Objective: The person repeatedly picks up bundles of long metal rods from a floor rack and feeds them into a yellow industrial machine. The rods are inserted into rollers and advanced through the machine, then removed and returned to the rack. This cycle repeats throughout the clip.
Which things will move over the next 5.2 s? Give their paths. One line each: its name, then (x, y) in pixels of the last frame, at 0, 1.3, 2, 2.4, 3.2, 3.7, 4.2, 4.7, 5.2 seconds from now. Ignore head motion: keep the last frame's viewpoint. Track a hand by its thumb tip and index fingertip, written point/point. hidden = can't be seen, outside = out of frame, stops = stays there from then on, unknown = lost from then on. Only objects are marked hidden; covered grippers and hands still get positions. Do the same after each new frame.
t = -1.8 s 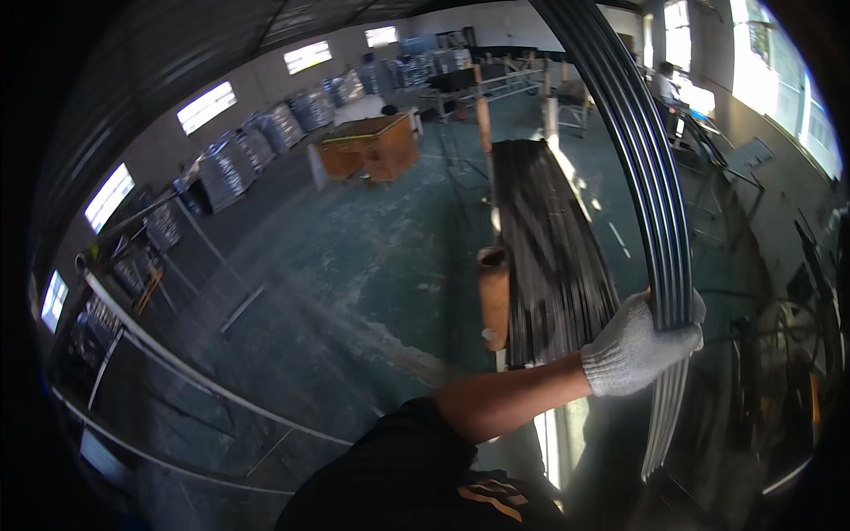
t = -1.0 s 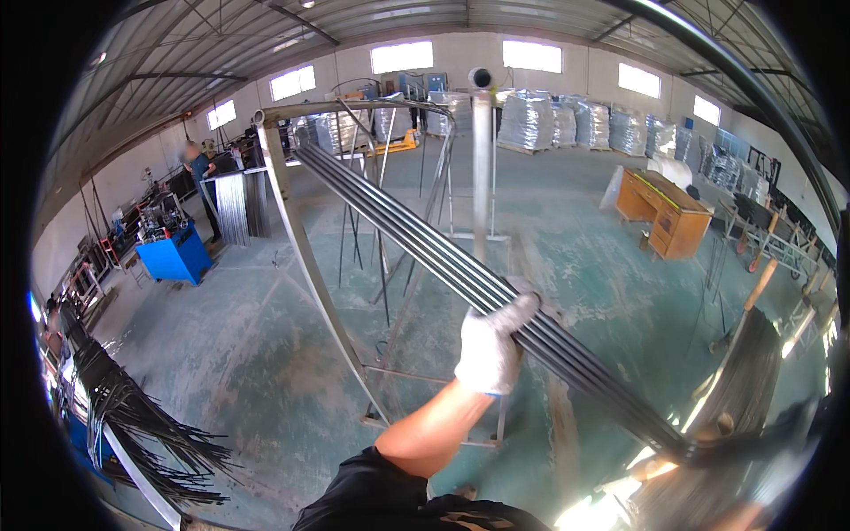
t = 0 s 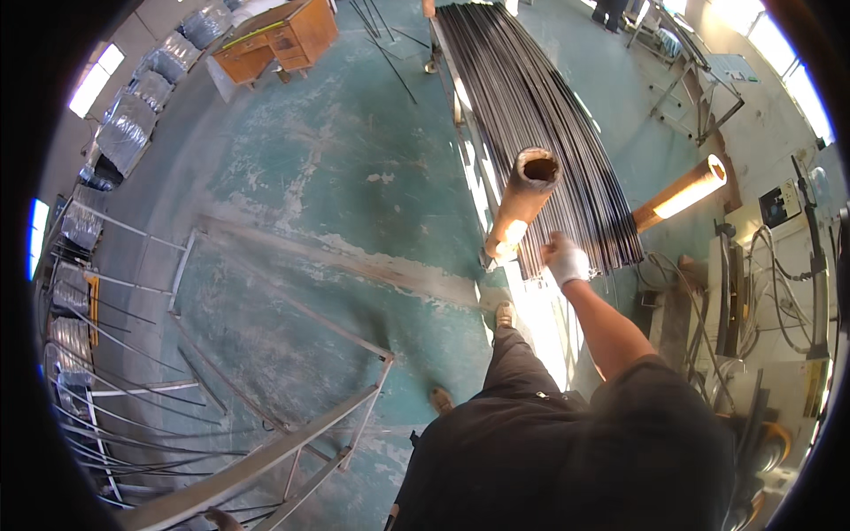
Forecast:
bundle of dark metal rods: hidden hidden (563, 283) (592, 231) (593, 321) (688, 399) (753, 405) (753, 423) (744, 425)
left hand: (207, 530)/(207, 516) (504, 276)/(492, 277) (567, 254)/(571, 266) (528, 305)/(523, 305) (589, 268)/(593, 285) (712, 239)/(713, 247) (793, 288)/(793, 292) (773, 264)/(773, 271) (768, 302)/(767, 309)
right hand: (543, 249)/(548, 237) (558, 243)/(564, 252) (585, 420)/(585, 425) (614, 295)/(611, 298) (600, 507)/(606, 509) (635, 530)/outside (699, 504)/(698, 502) (726, 502)/(728, 499) (723, 498)/(727, 487)

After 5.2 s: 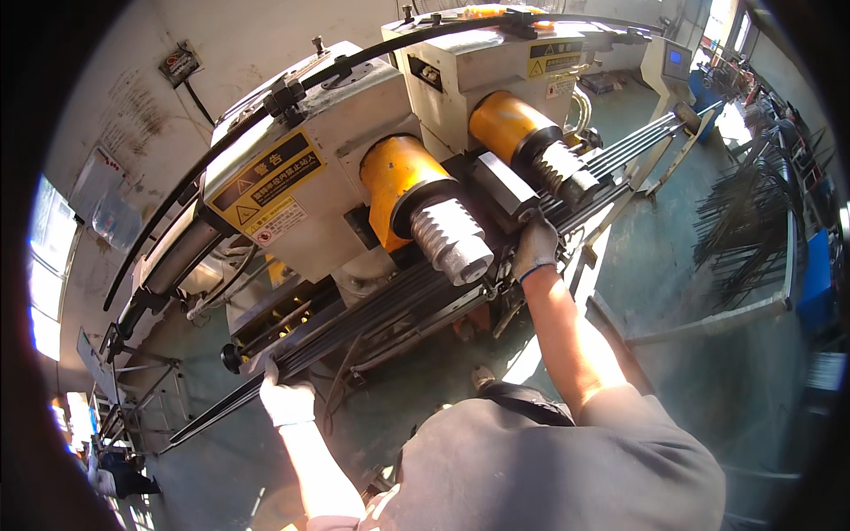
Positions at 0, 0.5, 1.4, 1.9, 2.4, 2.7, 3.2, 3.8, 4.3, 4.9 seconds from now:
bundle of dark metal rods: (432, 285) (489, 252) (427, 293) (386, 304) (246, 389) (231, 396) (234, 394) (274, 361) (421, 276) (421, 276)
left hand: (264, 361)/(270, 349) (283, 346)/(292, 334) (272, 365)/(279, 352) (293, 357)/(307, 341) (187, 427)/(189, 415) (182, 425)/(180, 419) (185, 425)/(180, 418) (177, 436)/(182, 422) (280, 423)/(290, 408) (341, 383)/(331, 379)
right hand: (537, 203)/(522, 216) (530, 216)/(516, 228) (537, 272)/(529, 277) (524, 301)/(519, 300) (510, 360)/(510, 370) (523, 359)/(522, 365) (522, 362)/(525, 371) (504, 367)/(504, 375) (523, 334)/(525, 331) (529, 306)/(531, 312)

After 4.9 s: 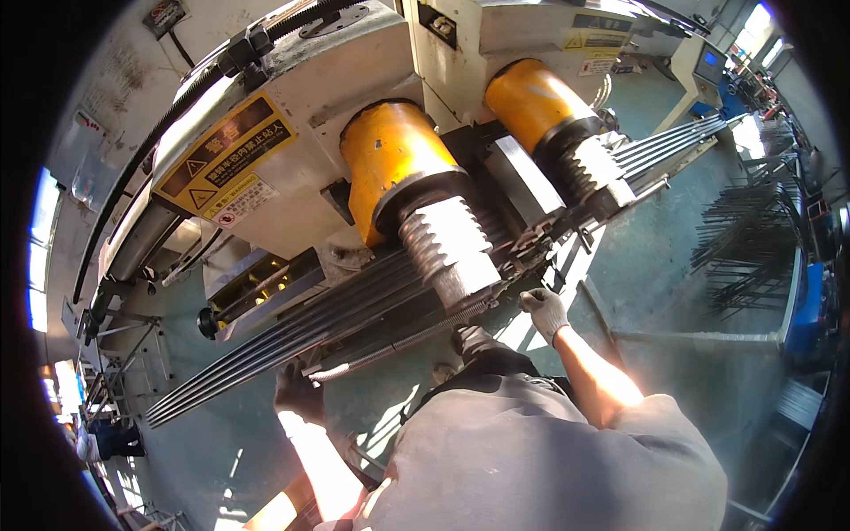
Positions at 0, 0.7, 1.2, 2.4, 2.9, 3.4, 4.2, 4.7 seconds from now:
bundle of dark metal rods: (405, 279) (491, 235) (465, 227) (495, 244) (493, 243) (495, 241) (491, 245) (490, 254)
left hand: (315, 370)/(305, 365) (213, 392)/(232, 378) (118, 356)/(132, 329) outside outside (248, 6)/outside (226, 63)/(241, 45) (198, 108)/(222, 66)
right hand: (523, 295)/(524, 300) (565, 209)/(540, 206) (546, 195)/(528, 193) (519, 206)/(523, 179) (529, 203)/(523, 175) (532, 188)/(526, 178) (519, 203)/(506, 195) (521, 208)/(505, 205)

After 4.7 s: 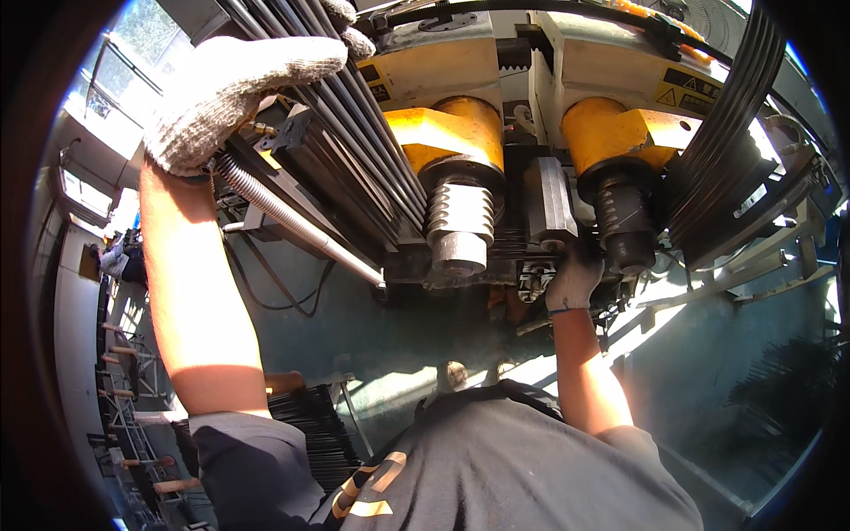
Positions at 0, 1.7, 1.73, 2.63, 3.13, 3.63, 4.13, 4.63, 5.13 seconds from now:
bundle of dark metal rods: (511, 255) outside outside hidden hidden hidden hidden hidden hidden
bundle of dark metal rods: hidden hidden hidden hidden hidden hidden (278, 454) (258, 466) (289, 474)
right hand: (574, 240)/(561, 232) (299, 502)/(286, 485) (303, 507)/(289, 491) unknown

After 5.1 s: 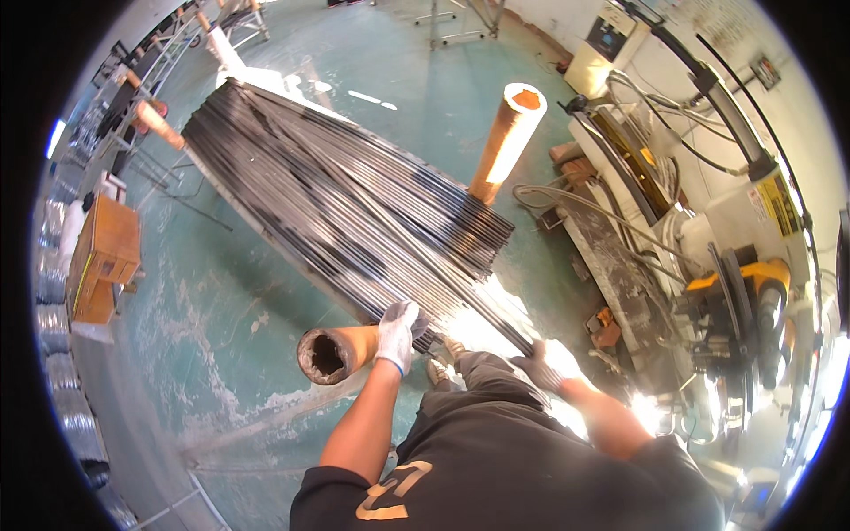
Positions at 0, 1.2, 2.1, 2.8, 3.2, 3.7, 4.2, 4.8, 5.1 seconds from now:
bundle of dark metal rods: (405, 246) (719, 308) (749, 296) (760, 299) (755, 295) (774, 270) (752, 182) (755, 216) (753, 275)
left hand: (414, 306)/(417, 305) (707, 200)/(710, 199) (691, 169)/(694, 177) (691, 168)/(692, 176) (688, 167)/(691, 174) (696, 194)/(694, 199) (605, 67)/(613, 74) (587, 45)/(586, 57) (577, 58)/(587, 72)
right hand: (515, 359)/(535, 360) (712, 389)/(711, 383) (752, 361)/(750, 354) (748, 364)/(744, 357) (735, 375)/(726, 370) (692, 366)/(684, 365) (642, 380)/(634, 383) (644, 374)/(634, 382) (646, 365)/(639, 372)

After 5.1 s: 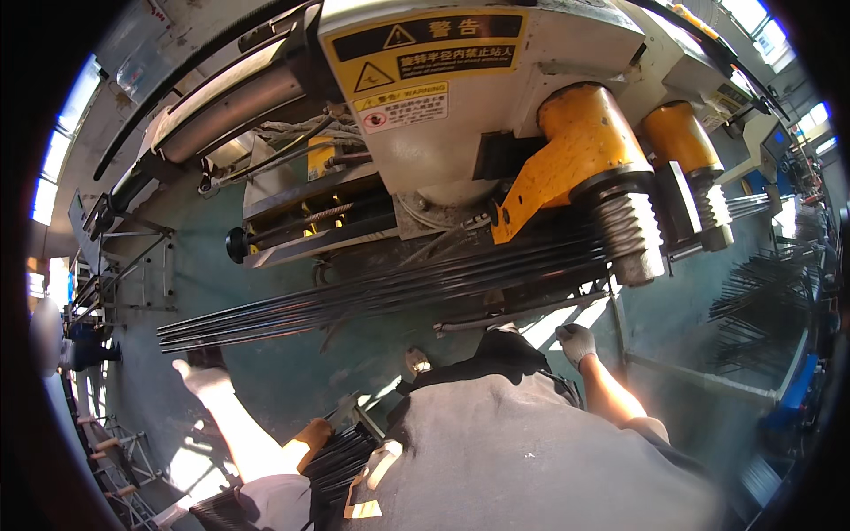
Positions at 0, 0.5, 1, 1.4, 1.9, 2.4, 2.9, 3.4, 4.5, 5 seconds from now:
bundle of dark metal rods: (531, 263) (567, 252) (567, 252) (567, 252) (567, 252) (643, 239) (631, 234) (635, 231) (626, 227) (621, 227)
left hand: (176, 360)/(190, 333) (379, 342)/(381, 328) (394, 351)/(404, 343) (353, 358)/(364, 347) (317, 342)/(330, 330) (53, 270)/(173, 116) unknown
right hand: (558, 330)/(561, 331) (569, 321)/(566, 315) (612, 462)/(619, 436) (590, 524)/(593, 519) (654, 501)/(661, 495) (673, 239)/(661, 228) (659, 208)/(658, 192) (666, 200)/(660, 187) (658, 195)/(655, 184) (631, 200)/(620, 196)

